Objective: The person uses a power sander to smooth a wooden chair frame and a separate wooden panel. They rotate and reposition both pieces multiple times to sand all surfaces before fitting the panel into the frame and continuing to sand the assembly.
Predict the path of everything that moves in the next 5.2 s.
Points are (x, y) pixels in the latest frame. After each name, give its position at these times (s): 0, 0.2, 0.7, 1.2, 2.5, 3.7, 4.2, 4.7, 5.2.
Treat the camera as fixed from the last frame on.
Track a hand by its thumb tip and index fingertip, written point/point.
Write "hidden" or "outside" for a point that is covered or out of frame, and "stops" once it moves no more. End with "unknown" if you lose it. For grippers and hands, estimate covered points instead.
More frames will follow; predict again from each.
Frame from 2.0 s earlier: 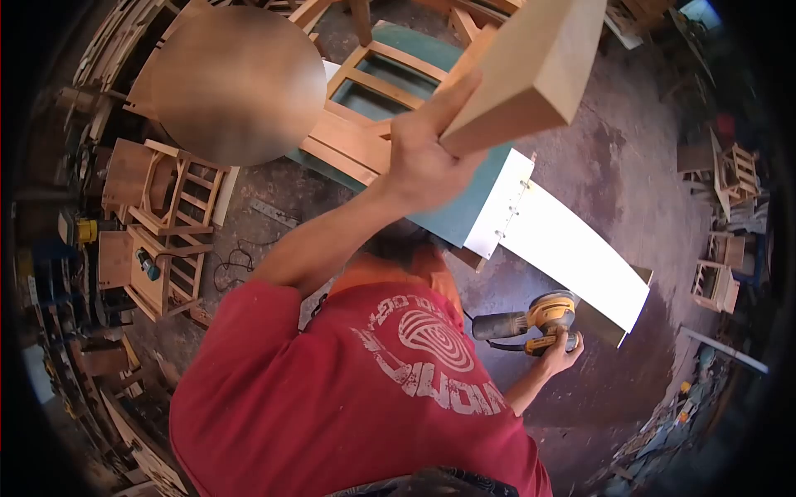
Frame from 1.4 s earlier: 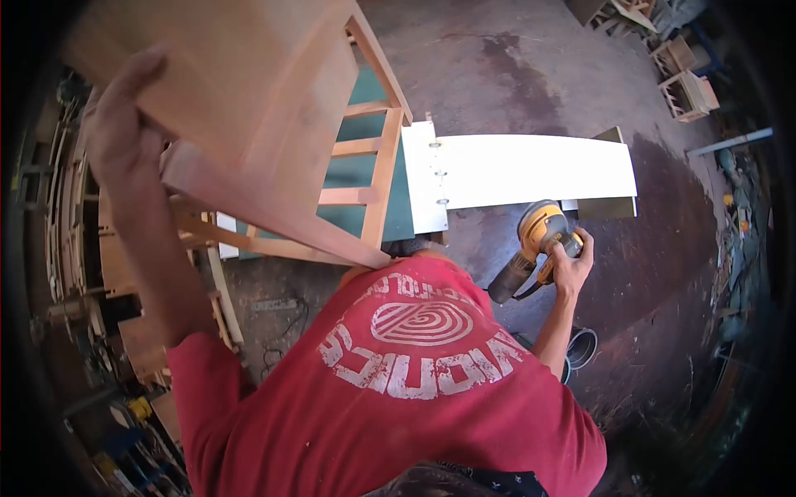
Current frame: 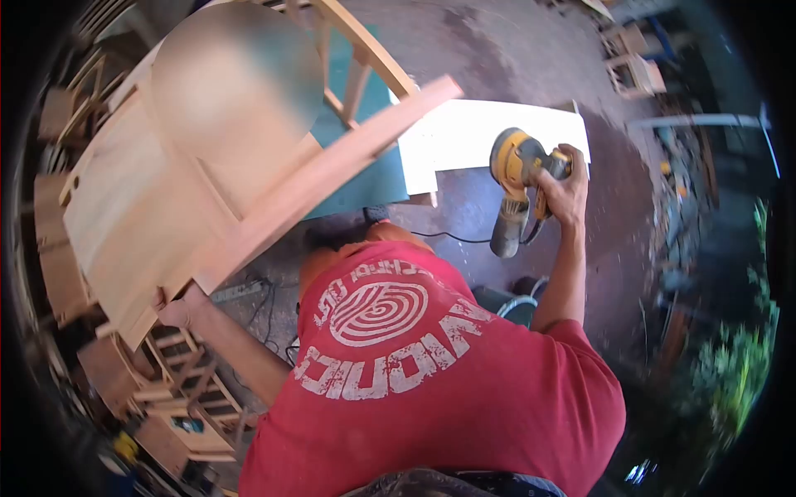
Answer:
yellow and black corded orbital sander: (522, 168) (534, 152) (453, 70) (468, 82) (160, 258) (431, 120) (453, 91) (407, 56) (412, 47)
wooden chair frame with flat panel: (218, 174) (232, 135) (228, 128) (231, 130) (242, 113) (220, 128) (220, 126) (208, 124) (228, 136)
left hand: (153, 288)/(147, 269) (151, 235)/(148, 214) (147, 216)/(151, 200) (141, 218)/(145, 204) (159, 254)/(177, 211) (162, 215)/(182, 209) (170, 219)/(188, 210) (182, 221)/(194, 212) (164, 232)/(174, 217)
right hand: (539, 172)/(559, 148) (552, 156)/(566, 125) (447, 46)/(439, 11) (473, 63)/(458, 31) (171, 261)/(145, 238) (424, 138)/(454, 104) (448, 80)/(449, 45) (407, 32)/(408, 5) (424, 19)/(418, 20)

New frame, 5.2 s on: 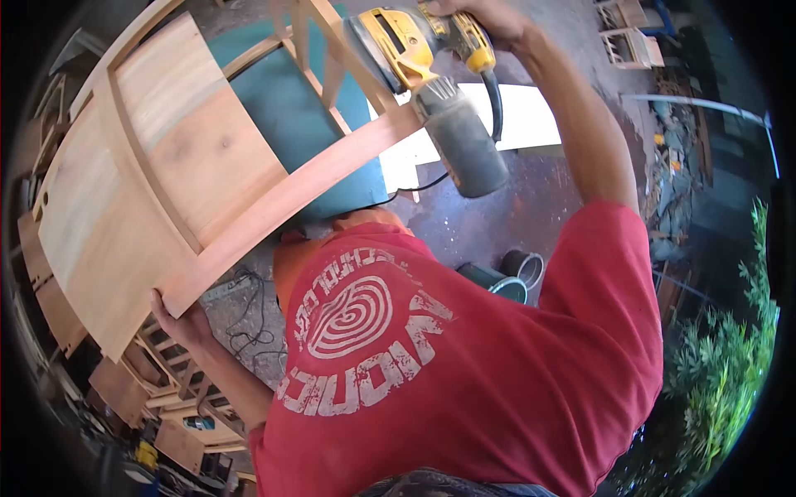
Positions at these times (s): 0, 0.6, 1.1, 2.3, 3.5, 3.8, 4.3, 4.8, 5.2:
yellow and black corded orbital sander: (410, 52) (399, 35) outside outside (422, 53) (354, 81) (344, 90) (375, 92) (346, 110)
wooden chair frame with flat panel: (193, 168) (186, 167) (212, 160) (225, 155) (178, 167) (166, 181) (167, 189) (169, 196) (160, 199)
left hand: (151, 296)/(156, 274) (158, 302)/(162, 282) (190, 309)/(200, 294) (182, 293)/(197, 283) (149, 291)/(156, 279) (138, 291)/(142, 283) (134, 293)/(140, 290) stops
right hand: (429, 16)/(419, 12) outside outside outside (407, 30)/(376, 5) (330, 63)/(302, 58) (320, 75)/(300, 80) (355, 74)/(330, 78) (340, 92)/(293, 90)

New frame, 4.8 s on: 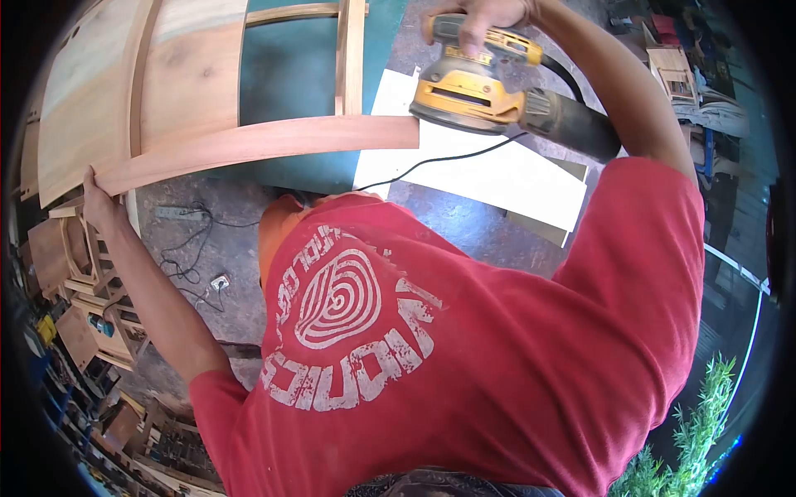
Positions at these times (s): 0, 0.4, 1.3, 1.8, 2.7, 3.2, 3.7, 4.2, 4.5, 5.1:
yellow and black corded orbital sander: (473, 87) (459, 84) (157, 148) (165, 139) (144, 109) (136, 97) (150, 107) (167, 108) (171, 99) outside
wooden chair frame with flat panel: (180, 81) (170, 79) (211, 70) (226, 71) (193, 59) (193, 59) (201, 79) (225, 79) (228, 69) (217, 52)
left hand: (91, 167)/(99, 167) (92, 168)/(99, 166) (104, 167)/(119, 156) (113, 163)/(131, 146) unknown
right hand: (469, 58)/(435, 47) (469, 63)/(415, 29) (177, 147)/(129, 84) (178, 121)/(152, 46) unknown

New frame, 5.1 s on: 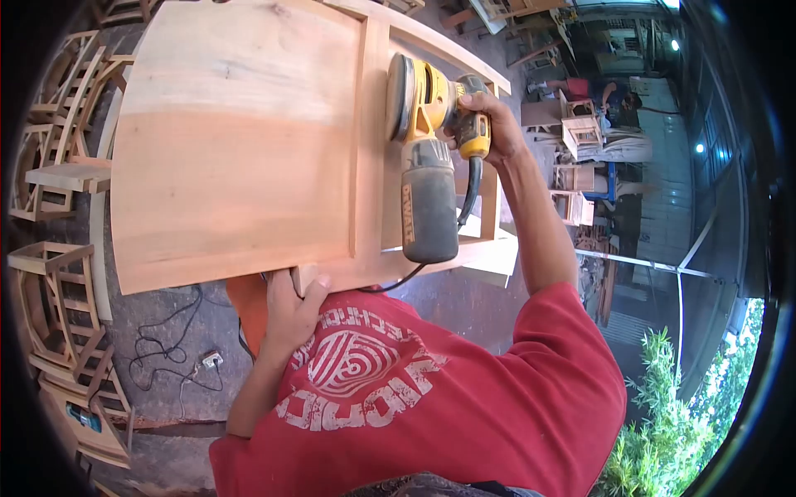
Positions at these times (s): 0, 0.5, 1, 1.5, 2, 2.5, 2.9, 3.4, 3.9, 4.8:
yellow and black corded orbital sander: (430, 109) (435, 52) (468, 138) (429, 44) (401, 38) (451, 58) (483, 72) (437, 61) (389, 30) outside
wooden chair frame with flat panel: (342, 149) (342, 147) (343, 147) (322, 145) (312, 149) (305, 153) (293, 167) (286, 160) (289, 152) (302, 152)
left hand: (322, 281)/(302, 248) (326, 291)/(307, 260) (326, 290)/(308, 264) (306, 289)/(293, 261) (299, 294)/(291, 266) (288, 299)/(281, 271) (268, 307)/(257, 276) (266, 309)/(256, 278) (283, 307)/(276, 278) (291, 301)/(279, 273)
right hand: (461, 101)/(454, 91) (467, 41)/(451, 40) (496, 138)/(507, 80) (442, 72)/(426, 35) (415, 67)/(393, 38) (466, 85)/(447, 57) (491, 98)/(484, 76) (450, 92)/(436, 75) (403, 39)/outside outside

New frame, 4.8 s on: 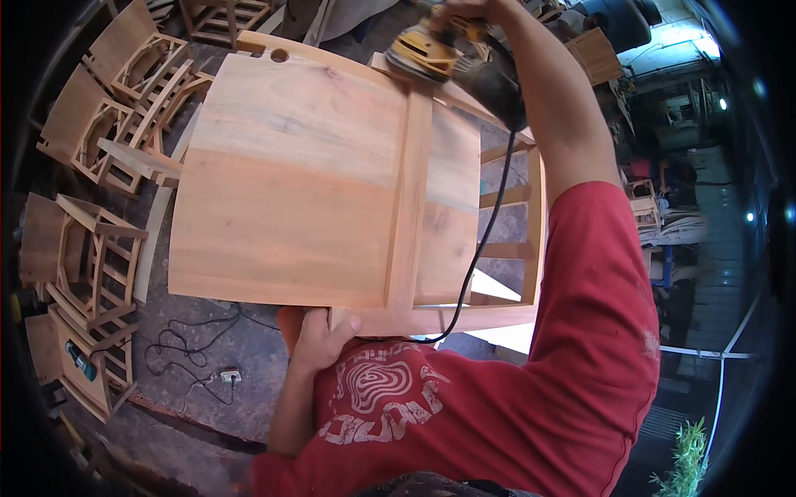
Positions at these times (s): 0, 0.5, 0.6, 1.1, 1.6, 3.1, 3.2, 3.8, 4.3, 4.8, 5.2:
yellow and black corded orbital sander: (435, 52) (549, 123) (560, 134) (555, 134) (580, 161) (567, 168) (572, 170) (552, 189) (548, 179) (544, 251) (544, 289)
wooden chair frame with flat panel: (388, 195) (399, 195) (398, 194) (388, 196) (392, 194) (372, 198) (370, 199) (381, 202) (386, 199) (392, 221) (381, 227)
left hand: (356, 321)/(349, 295) (309, 327)/(295, 300) (299, 327)/(287, 300) (290, 320)/(274, 291) (292, 315)/(280, 290) (274, 312)/(264, 292) (275, 311)/(264, 291) (279, 310)/(272, 287) (289, 310)/(278, 294) (291, 304)/(288, 283) (296, 301)/(295, 283)
right hand: (440, 26)/(421, 0) (550, 103)/(539, 91) (562, 115)/(553, 101) (563, 121)/(560, 89) (580, 170)/(595, 143) (560, 187)/(573, 167) (567, 186)/(580, 166) (572, 181)/(566, 166) (571, 169)/(562, 161) (564, 236)/(551, 236) (564, 271)/(551, 273)

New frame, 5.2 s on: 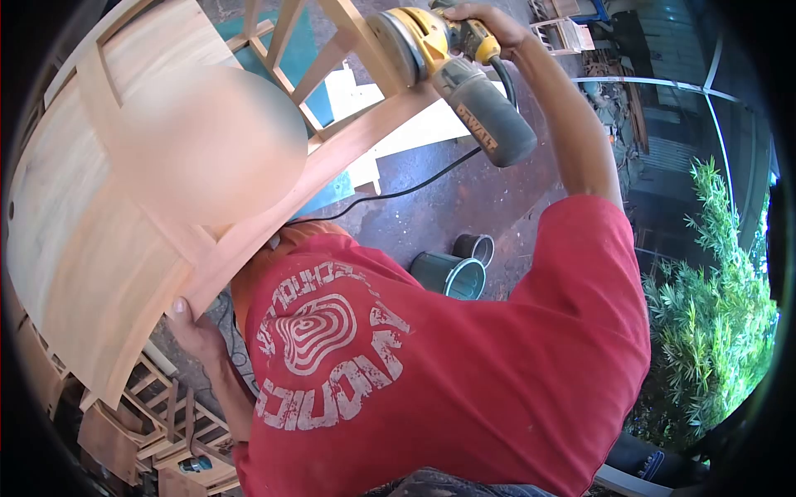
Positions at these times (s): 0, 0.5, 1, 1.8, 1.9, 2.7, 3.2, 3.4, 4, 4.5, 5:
yellow and black corded orbital sander: (433, 50) (341, 94) (222, 250) (204, 274) (198, 291) (197, 250) (130, 129) (139, 75) outside hidden hidden
wooden chair frame with flat panel: (155, 168) (118, 219) (123, 252) (120, 238) (121, 236) (116, 225) (98, 214) (98, 214) (154, 59) (151, 37) (163, 41)
left hand: (172, 302)/(171, 278) (174, 297)/(175, 274) (216, 274)/(191, 245) (226, 258)/(200, 223) (228, 256)/(201, 223) (207, 257)/(178, 231) (155, 329)/(142, 320) (103, 366)/(92, 351) (81, 278)/(63, 240) (82, 282)/(60, 241) (88, 295)/(61, 254)
right hand: (444, 13)/(432, 26) (384, 80)/outside (282, 256)/(194, 237) (249, 284)/(168, 237) (238, 298)/(158, 248) (239, 250)/(166, 232) (121, 123)/(89, 94) (125, 63)/(106, 26) unknown

